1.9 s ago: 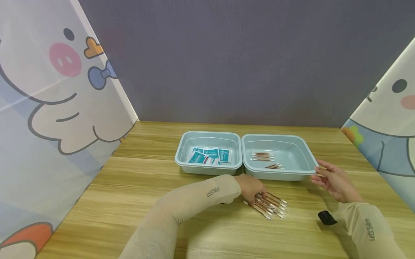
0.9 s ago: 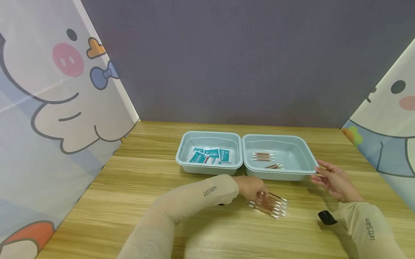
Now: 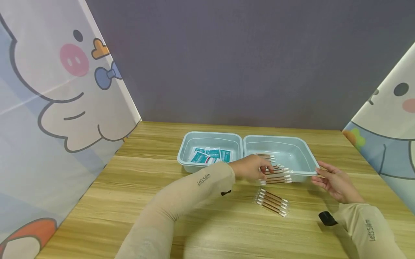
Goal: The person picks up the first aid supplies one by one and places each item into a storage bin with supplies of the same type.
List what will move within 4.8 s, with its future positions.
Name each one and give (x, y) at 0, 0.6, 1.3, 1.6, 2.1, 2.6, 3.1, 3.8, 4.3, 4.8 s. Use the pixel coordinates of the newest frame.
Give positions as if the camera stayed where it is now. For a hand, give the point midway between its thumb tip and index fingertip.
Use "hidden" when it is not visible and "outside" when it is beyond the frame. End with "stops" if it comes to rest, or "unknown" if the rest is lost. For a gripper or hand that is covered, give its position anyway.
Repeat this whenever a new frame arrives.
clear packet of brown cotton swabs: (276, 176) (271, 159) (266, 147) (266, 145) (269, 144) (270, 140) (272, 163) stops
left hand: (272, 180) (267, 162) (265, 149) (264, 146) (265, 147) (266, 143) (268, 142) (289, 170) (295, 194) (291, 200)

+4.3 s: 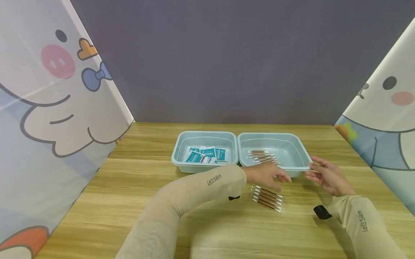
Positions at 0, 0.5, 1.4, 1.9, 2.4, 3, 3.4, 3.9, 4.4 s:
clear packet of brown cotton swabs: (267, 199) (267, 199) (267, 199) (268, 200) (268, 201) (270, 200) (276, 199) (282, 183) (273, 163)
left hand: (290, 190) (287, 196) (267, 196) (265, 203) (264, 204) (263, 200) (267, 200) (276, 189) (271, 168)

